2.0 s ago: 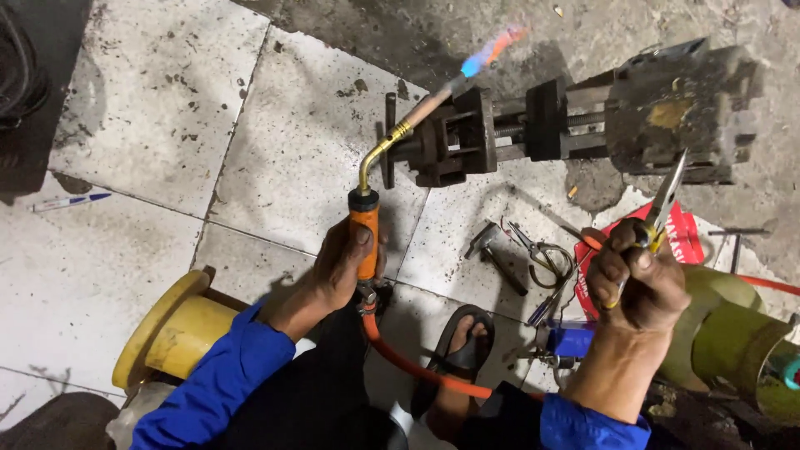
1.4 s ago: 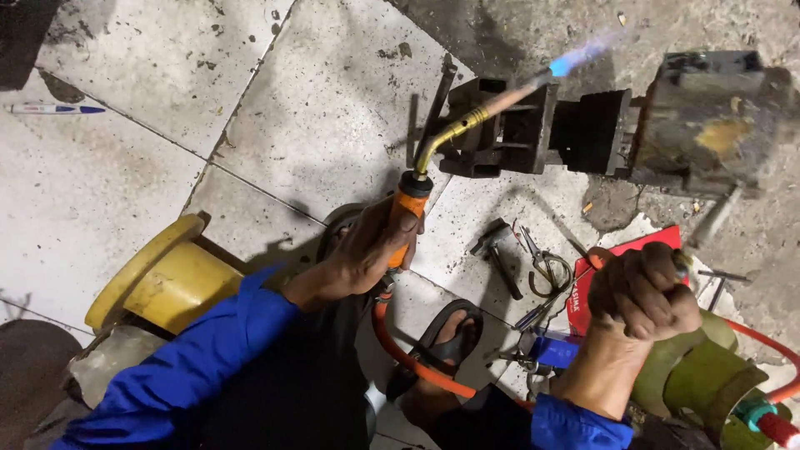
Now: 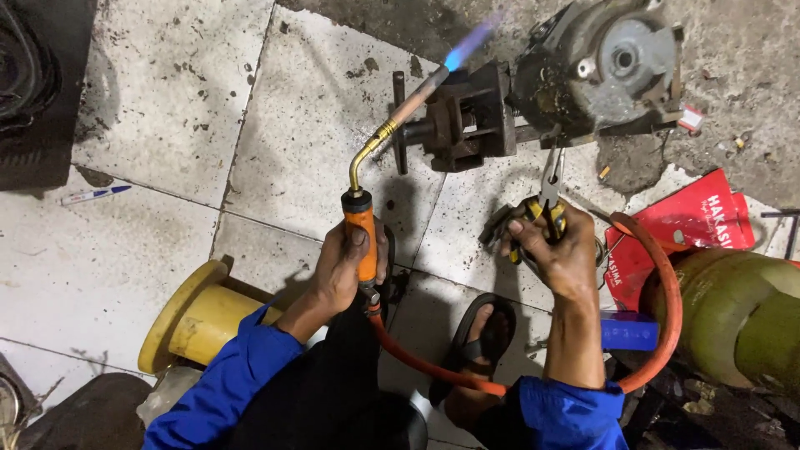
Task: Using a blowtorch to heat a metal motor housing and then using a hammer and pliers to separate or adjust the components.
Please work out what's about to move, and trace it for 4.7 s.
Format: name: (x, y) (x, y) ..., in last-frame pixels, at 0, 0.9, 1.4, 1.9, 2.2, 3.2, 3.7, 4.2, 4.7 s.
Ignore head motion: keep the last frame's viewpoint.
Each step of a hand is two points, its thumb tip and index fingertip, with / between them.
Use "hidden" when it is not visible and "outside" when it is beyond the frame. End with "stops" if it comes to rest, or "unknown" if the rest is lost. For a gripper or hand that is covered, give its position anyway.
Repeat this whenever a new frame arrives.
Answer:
gas blowtorch with orange handle: (359, 215) (361, 217) (362, 213) (362, 214) (360, 213) (365, 214) (396, 226) (390, 249) (446, 266)
yellow and black long-nose pliers: (548, 200) (547, 199) (545, 196) (548, 198) (548, 197) (744, 108) (721, 193) (593, 229) (561, 230)
grey metal motor housing: (598, 69) (587, 77) (583, 73) (586, 74) (601, 68) (599, 89) stops
left hand: (363, 231)/(383, 240) (361, 229)/(386, 241) (362, 228)/(386, 239) (364, 227)/(391, 239) (363, 226)/(392, 240) (368, 229)/(391, 236) (397, 242)/(421, 253) (389, 270)/(388, 280) (461, 283)/(446, 278)
right hand: (510, 225)/(514, 217) (512, 228)/(521, 222) (516, 225)/(521, 218) (519, 226)/(525, 224) (523, 222)/(527, 218) (681, 138)/(695, 138) (694, 200)/(680, 192) (588, 232)/(568, 234) (557, 237)/(544, 243)

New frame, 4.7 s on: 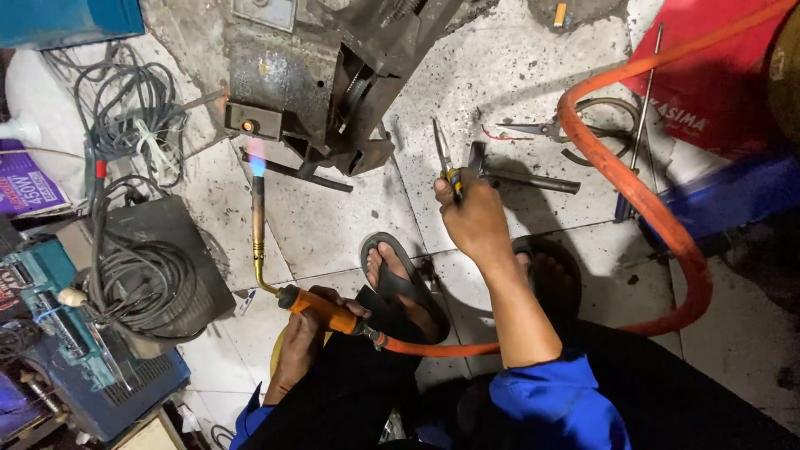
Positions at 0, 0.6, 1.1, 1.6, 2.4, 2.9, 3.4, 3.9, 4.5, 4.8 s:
gas blowtorch with orange handle: (302, 301) (299, 307) (313, 316) (311, 314) (303, 314) (311, 322) (318, 318) (319, 312) (328, 314) (328, 315)
yellow and black long-nose pliers: (449, 171) (429, 180) (403, 187) (369, 186) (417, 175) (489, 192) (494, 194) (490, 191) (500, 190) (497, 187)
left hand: (306, 310)/(340, 299) (295, 319)/(335, 309) (322, 328)/(351, 326) (320, 320)/(343, 328) (320, 325)/(342, 327) (327, 331)/(353, 330) (327, 333)/(356, 318) (329, 328)/(358, 317) (339, 329)/(365, 315) (337, 331)/(365, 318)
right hand: (440, 185)/(452, 191) (418, 195)/(431, 199) (395, 205)/(398, 206) (362, 207)/(372, 205) (403, 184)/(407, 195) (486, 206)/(496, 202) (489, 206)/(493, 202) (486, 205)/(489, 203) (495, 202)/(496, 201) (491, 198)/(492, 198)

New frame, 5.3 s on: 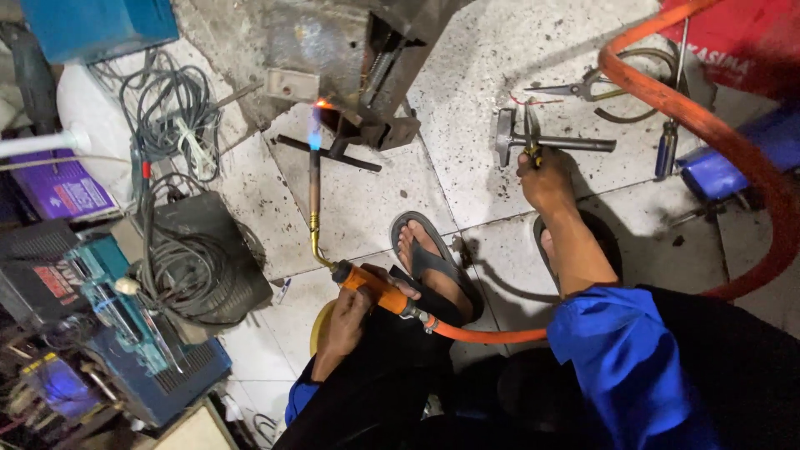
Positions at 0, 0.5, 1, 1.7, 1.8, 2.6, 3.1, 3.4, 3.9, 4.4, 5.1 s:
gas blowtorch with orange handle: (352, 278) (348, 272) (365, 253) (363, 253) (363, 253) (354, 252) (350, 258) (361, 255) (380, 246) (356, 258) (364, 257)
yellow and black long-nose pliers: (532, 148) (539, 145) (546, 132) (552, 128) (554, 128) (542, 132) outside (418, 0) (390, 10) (372, 45) (362, 19)
grey metal motor housing: (315, 48) (315, 48) (315, 48) (315, 48) (315, 48) (315, 48) (315, 48) (315, 48) (317, 35) (291, 57) (295, 56)
left hand: (368, 290)/(374, 299) (366, 274)/(379, 295) (378, 269)/(399, 267) (369, 261)/(396, 254) (369, 262)/(394, 254) (365, 268)/(387, 269) (357, 270)/(375, 269) (370, 270)/(386, 269) (387, 266)/(401, 266) (366, 274)/(384, 283) (369, 274)/(390, 283)
right hand: (524, 157)/(526, 171) (526, 154)/(525, 165) (525, 149)/(542, 158) (538, 143)/(553, 151) (537, 143)/(553, 151) (519, 138)/(534, 145) (459, 35)/(469, 2) (430, 24)/outside (408, 20)/(449, 1) (384, 63)/(445, 81) outside

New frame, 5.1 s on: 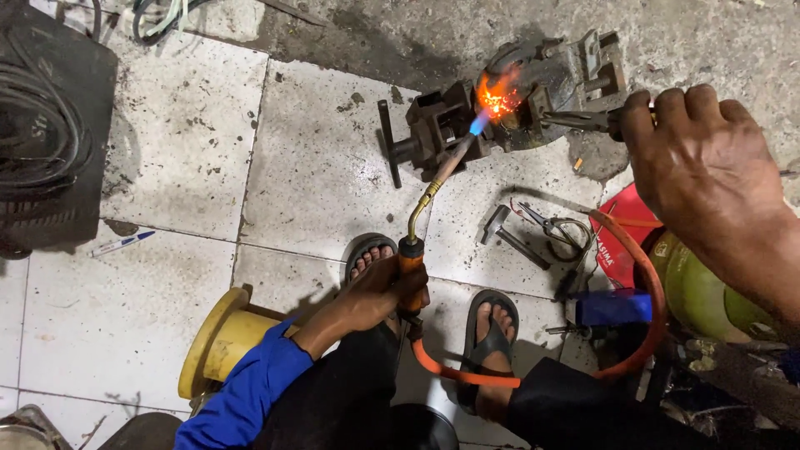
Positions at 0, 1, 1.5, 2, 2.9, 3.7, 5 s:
gas blowtorch with orange handle: (411, 259) (419, 258) (423, 257) (421, 258) (417, 254) (414, 252) (380, 255)
yellow and black long-nose pliers: (602, 121) (592, 114) (602, 121) (629, 164) (551, 189) (580, 187) (628, 160)
grey metal motor housing: (530, 93) (536, 90) (548, 89) (560, 91) (552, 86) (562, 78) (568, 76)
left hand: (423, 276)/(418, 293) (426, 278)/(426, 283) (431, 276)/(427, 282) (432, 276)/(426, 289) (423, 273)/(422, 246) (431, 281)/(435, 265) (387, 269)/(394, 283)
right hand: (653, 132)/(654, 91) (624, 128)/(653, 121) (630, 146)/(643, 136) (652, 204)/(657, 182) (551, 206)/(558, 196) (578, 202)/(588, 187) (631, 161)/(630, 152)

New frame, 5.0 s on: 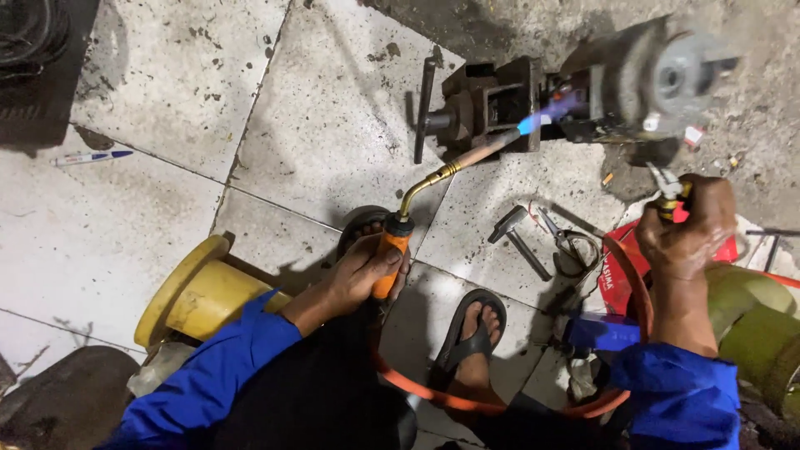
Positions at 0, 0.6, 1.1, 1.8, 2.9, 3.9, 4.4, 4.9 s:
gas blowtorch with orange handle: (395, 238) (397, 237) (401, 234) (390, 234) (412, 241) (419, 233) stops
grey metal motor housing: (638, 85) (624, 88) (625, 88) (641, 90) (683, 97) (677, 101) stops
left hand: (401, 255)/(402, 270) (402, 253)/(402, 272) (403, 253)/(404, 268) (388, 252)/(393, 269) (409, 275)/(416, 263) (413, 270)/(420, 253) (421, 257)/(419, 268) (425, 249)/(414, 276)
right hand: (673, 197)/(677, 188) (665, 199)/(668, 185) (667, 202)/(672, 185) (667, 176)/(678, 188) (641, 199)/(646, 191) (649, 204)/(652, 201) (647, 202)/(651, 209) (648, 196)/(653, 197)

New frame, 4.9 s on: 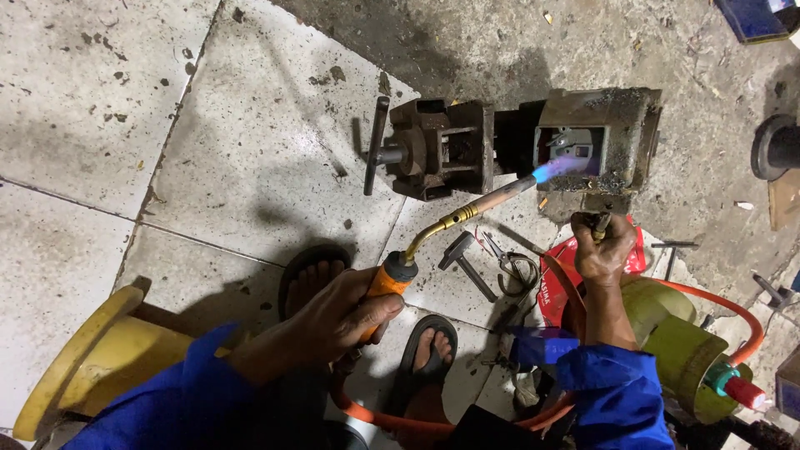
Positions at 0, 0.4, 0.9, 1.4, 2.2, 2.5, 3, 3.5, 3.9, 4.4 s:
left hand: (398, 300)/(385, 328) (400, 301)/(387, 325) (403, 301)/(393, 325) (405, 295)/(395, 320) (408, 297)/(395, 323) (403, 292)/(392, 321) (405, 292)/(393, 318) stops

